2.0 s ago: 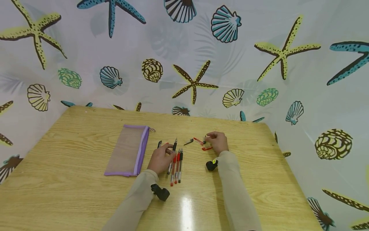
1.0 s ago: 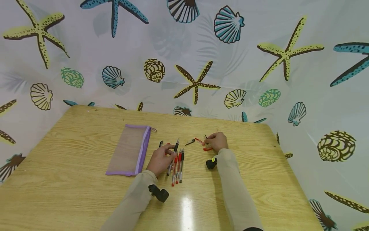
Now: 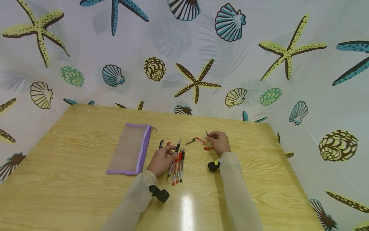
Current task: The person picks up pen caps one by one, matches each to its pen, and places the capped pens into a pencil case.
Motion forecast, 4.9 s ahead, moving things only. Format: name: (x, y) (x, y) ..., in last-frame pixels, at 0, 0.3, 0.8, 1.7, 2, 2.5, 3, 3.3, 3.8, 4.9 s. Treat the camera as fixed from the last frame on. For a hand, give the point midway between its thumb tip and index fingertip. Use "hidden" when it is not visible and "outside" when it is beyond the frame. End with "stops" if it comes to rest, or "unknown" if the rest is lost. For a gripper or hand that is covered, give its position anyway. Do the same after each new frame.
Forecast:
clear pen cap with black clip: (208, 134) (205, 133) (199, 136) (189, 141) (189, 140) (186, 142) (184, 144) (184, 145) (183, 146) (182, 149)
right hand: (206, 136) (204, 134) (199, 137) (194, 138) (193, 137) (189, 138) (187, 138) (186, 138) (186, 139) (185, 142)

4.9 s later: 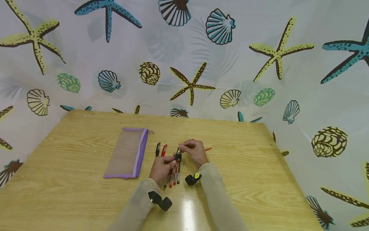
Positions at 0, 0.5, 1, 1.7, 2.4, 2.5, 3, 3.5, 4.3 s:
black gel pen: (172, 167) (172, 168) (173, 168) (172, 167) (169, 166) (169, 166) (166, 165) (165, 164) (163, 164)
clear pen cap with black clip: (178, 151) (177, 152) (178, 152) (178, 151) (176, 149) (175, 149) (173, 147) (170, 147) (168, 149)
left hand: (179, 157) (179, 158) (178, 158) (178, 158) (176, 156) (175, 156) (172, 154) (170, 154) (168, 155)
right hand: (181, 144) (180, 144) (180, 144) (180, 143) (180, 143) (180, 143) (179, 143) (175, 143) (173, 143)

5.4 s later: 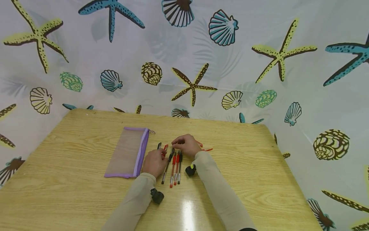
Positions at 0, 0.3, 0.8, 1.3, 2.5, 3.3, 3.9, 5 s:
left hand: (170, 154) (170, 154) (172, 154) (175, 156) (177, 160) (178, 165) (178, 165) (177, 162)
right hand: (174, 143) (175, 142) (178, 141) (187, 139) (210, 136) (213, 137) stops

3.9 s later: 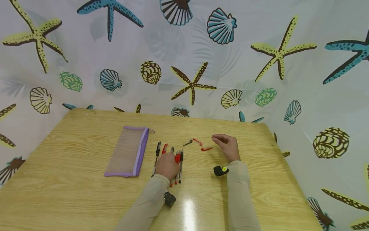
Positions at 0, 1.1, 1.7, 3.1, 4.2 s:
left hand: (177, 164) (177, 161) (176, 154) stops
right hand: (213, 136) (211, 138) (207, 141) (205, 147) (206, 141)

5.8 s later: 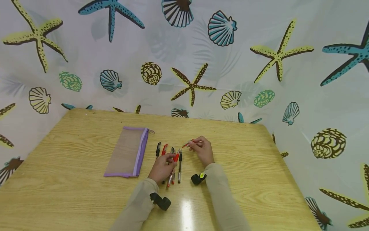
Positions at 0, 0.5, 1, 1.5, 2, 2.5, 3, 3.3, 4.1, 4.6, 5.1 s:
clear pen cap with red clip: (187, 144) (182, 145) (179, 148) stops
right hand: (191, 141) (186, 140) (184, 141) (182, 142) stops

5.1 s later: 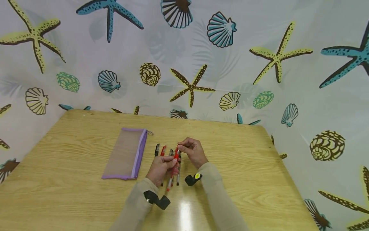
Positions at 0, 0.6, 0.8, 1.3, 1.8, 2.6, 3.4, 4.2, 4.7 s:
red gel pen: (173, 169) (172, 168) (172, 168) (170, 168) (167, 166) (162, 165) stops
clear pen cap with red clip: (177, 151) (177, 152) (176, 151) (176, 151) (174, 150) (168, 149) (164, 150) (166, 152) (168, 153)
left hand: (181, 157) (180, 157) (180, 156) (178, 156) (175, 155) (169, 154) (166, 155) (166, 154) (167, 153)
right hand: (180, 144) (180, 144) (180, 144) (179, 143) (178, 143) (171, 143) (168, 145) (168, 145) (171, 142)

